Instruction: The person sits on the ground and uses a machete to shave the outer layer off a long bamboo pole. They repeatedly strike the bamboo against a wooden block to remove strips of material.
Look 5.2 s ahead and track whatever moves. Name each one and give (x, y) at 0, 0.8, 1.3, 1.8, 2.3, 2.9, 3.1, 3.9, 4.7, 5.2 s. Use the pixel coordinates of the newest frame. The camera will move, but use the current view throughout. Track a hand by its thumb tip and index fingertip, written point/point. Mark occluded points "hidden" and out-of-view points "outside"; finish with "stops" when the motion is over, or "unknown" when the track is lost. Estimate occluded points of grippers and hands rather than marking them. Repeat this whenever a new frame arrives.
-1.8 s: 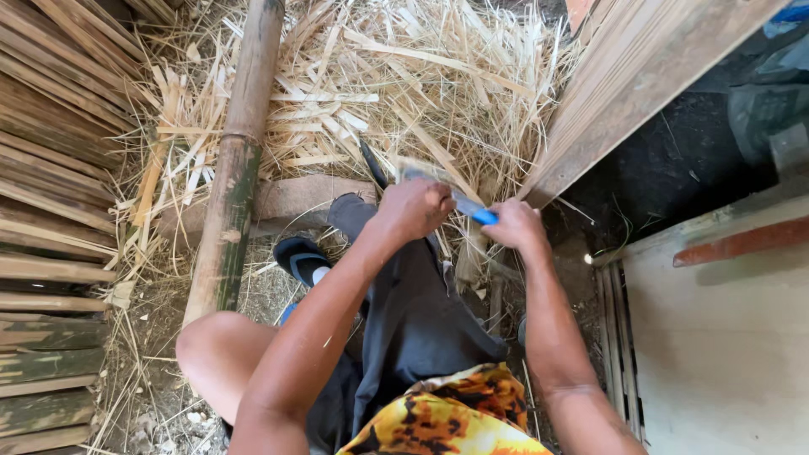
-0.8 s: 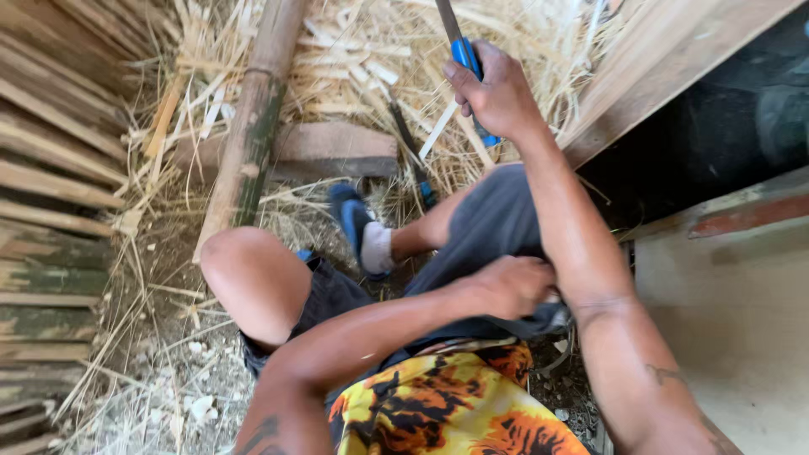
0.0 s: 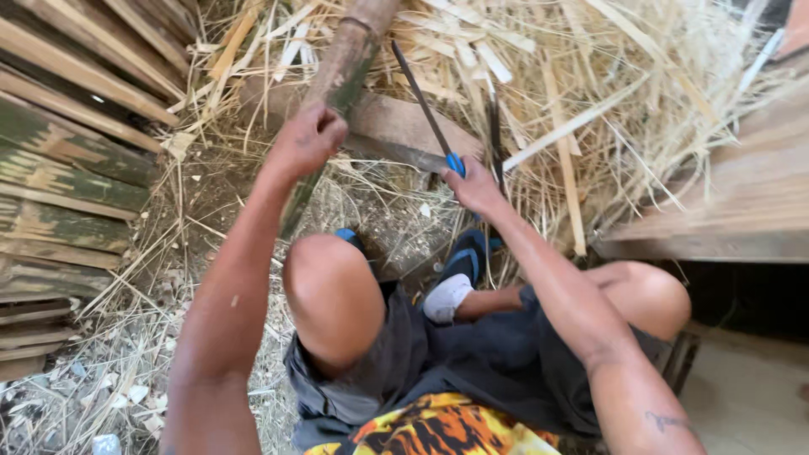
machete with blue handle: (436, 126) (404, 127) (312, 126) (299, 117) (294, 126) (269, 174) (306, 116) (284, 194) (303, 123) (284, 189)
long bamboo pole: (349, 53) (301, 111) (260, 139) (246, 131) (248, 129) (244, 114) (255, 114) (277, 108) (273, 117) (268, 108)
left hand: (347, 132)/(340, 130) (290, 260)/(244, 209) (292, 250)/(235, 222) (289, 249)/(234, 225) (297, 240)/(242, 214) (296, 229)/(243, 211) (295, 230)/(241, 207) (300, 231)/(256, 222) (298, 232)/(259, 220) (290, 228)/(257, 224)
right hand: (447, 174)/(456, 178) (413, 169)/(428, 163) (357, 157)/(358, 136) (345, 154)/(347, 144) (348, 158)/(345, 146) (338, 175)/(335, 167) (350, 145)/(349, 145) (353, 185)/(349, 178) (358, 156)/(358, 146) (349, 175)/(350, 170)

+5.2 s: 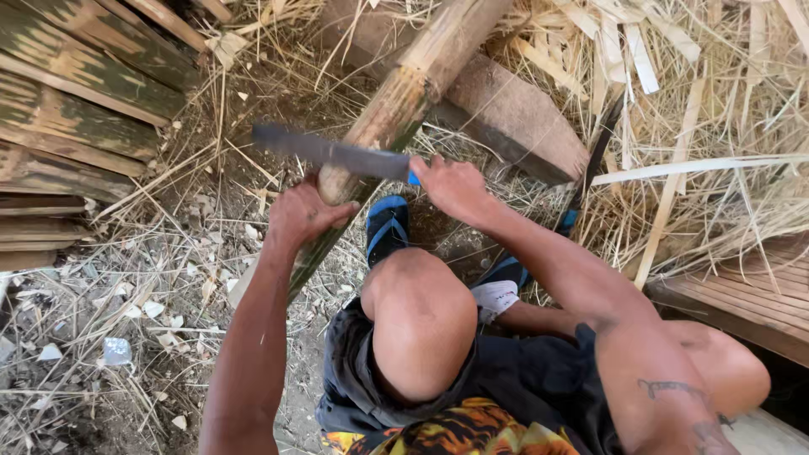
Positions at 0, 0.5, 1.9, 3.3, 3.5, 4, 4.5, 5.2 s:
machete with blue handle: (358, 159) (353, 151) (416, 76) (482, 99) (479, 93) (399, 112) (412, 88) (367, 166)
long bamboo pole: (404, 96) (409, 98) (404, 104) (427, 108) (415, 117) (406, 121) (407, 120) (411, 111)
left hand: (357, 210)/(318, 190) (359, 206)/(327, 186) (359, 201)/(328, 181) (373, 225)/(336, 175) (375, 239)/(329, 183) (373, 236)/(321, 192) (373, 231)/(322, 185) (369, 228)/(323, 187)
right hand: (433, 164)/(435, 158) (430, 172)/(427, 158) (456, 128)/(458, 117) (510, 158)/(521, 138) (515, 151)/(529, 129) (454, 154)/(450, 142) (464, 145)/(466, 127) (440, 176)/(440, 167)

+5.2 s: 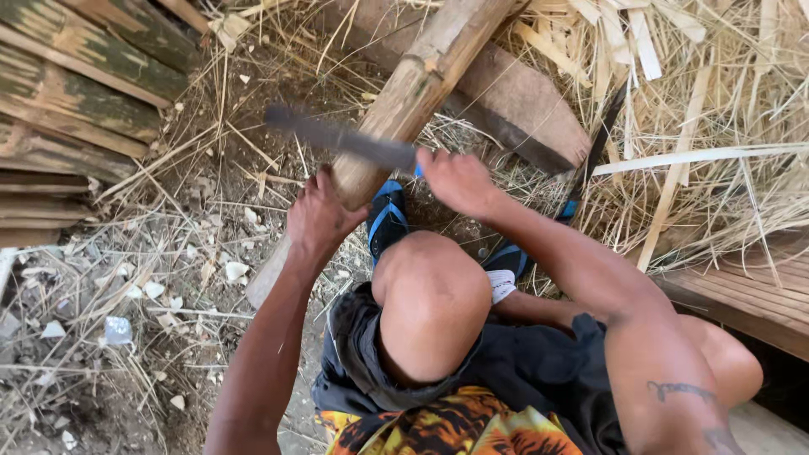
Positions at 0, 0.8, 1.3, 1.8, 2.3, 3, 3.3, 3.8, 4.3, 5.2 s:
machete with blue handle: (367, 148) (465, 43) (396, 81) (430, 64) (391, 102) (495, 59) (470, 71) (459, 70) (395, 94) (484, 39)
long bamboo pole: (413, 91) (418, 87) (408, 86) (409, 88) (409, 75) (414, 88) (415, 87) (418, 101) (413, 99) (414, 94)
left hand: (369, 211)/(321, 168) (372, 204)/(321, 161) (366, 195)/(317, 153) (368, 198)/(319, 157) (364, 196)/(315, 151) (374, 200)/(324, 155) (354, 202)/(324, 166) (378, 222)/(327, 173) (374, 215)/(322, 168) (372, 211)/(318, 167)
right hand: (442, 159)/(441, 150) (494, 92)/(499, 81) (450, 131)/(453, 120) (471, 111)/(472, 108) (463, 130)/(462, 118) (542, 112)/(544, 98) (513, 131)/(518, 114) (489, 127)/(503, 116) (452, 141)/(451, 128) (502, 83)/(509, 64)

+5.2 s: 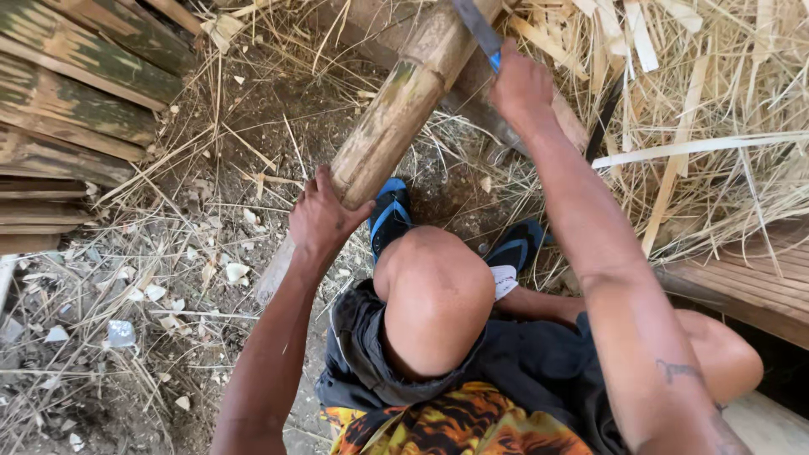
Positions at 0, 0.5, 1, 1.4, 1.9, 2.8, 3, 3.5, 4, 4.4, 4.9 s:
machete with blue handle: (480, 30) (414, 68) (460, 35) (382, 103) (479, 40) (396, 73) (399, 69) (519, 56) (414, 88) (453, 41) (404, 85)
left hand: (372, 206)/(317, 164) (370, 201)/(319, 159) (368, 199)/(319, 161) (362, 196)/(315, 167) (368, 196)/(321, 168) (363, 189)/(319, 170) (364, 190)/(321, 174) (363, 193)/(321, 178) (379, 209)/(330, 163) stops
right hand: (499, 74)/(505, 55) (461, 114)/(464, 104) (490, 83)/(491, 71) (446, 124)/(451, 125) (491, 86)/(493, 68) (457, 120)/(455, 117) (461, 117)/(461, 105) (519, 106)/(529, 87) (465, 139)/(471, 127) (483, 100)/(481, 93) (464, 125)/(467, 120)

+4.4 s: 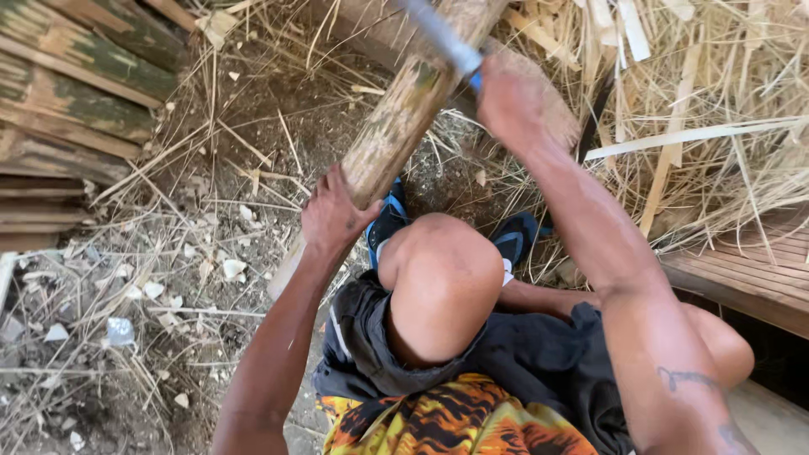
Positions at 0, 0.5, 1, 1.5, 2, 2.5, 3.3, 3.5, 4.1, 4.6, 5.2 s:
machete with blue handle: (449, 42) (400, 85) (463, 48) (400, 91) (465, 65) (415, 75) (427, 62) (369, 138) (371, 156) (457, 52) (420, 72)
long bamboo pole: (420, 86) (412, 95) (416, 92) (415, 90) (416, 97) (407, 100) (413, 96) (408, 91) (416, 95) (413, 91) (409, 95)
right hand: (479, 101)/(476, 93) (460, 125)/(463, 120) (501, 94)/(499, 86) (465, 138)/(466, 127) (499, 114)/(505, 86) (468, 133)/(470, 122) (470, 114)/(471, 102) (443, 146)/(444, 143) (448, 143)/(446, 139) (493, 76)/(479, 91) (467, 124)/(469, 117)

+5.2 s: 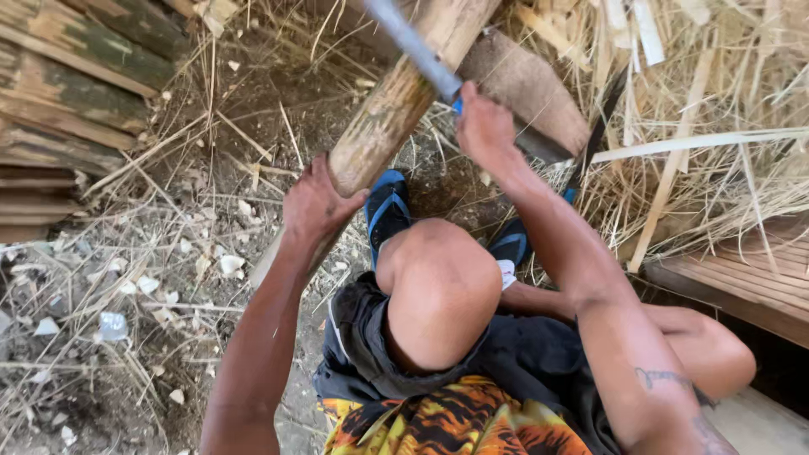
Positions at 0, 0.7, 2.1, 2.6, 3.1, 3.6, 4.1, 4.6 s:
machete with blue handle: (425, 59) (418, 58) (378, 153) (427, 76) (407, 95) (503, 39) (416, 72) (505, 38)
long bamboo pole: (412, 83) (413, 84) (431, 85) (427, 89) (428, 86) (430, 86) (427, 77) (431, 85)
left hand: (365, 195)/(318, 155) (368, 200)/(318, 153) (384, 207)/(339, 155) stops
right hand: (471, 115)/(472, 107) (478, 97)/(478, 93) (450, 160)/(444, 153) (500, 110)/(501, 102) (472, 126)/(474, 122) (516, 85)/(522, 71) (482, 104)/(477, 101) (523, 72)/(525, 56)

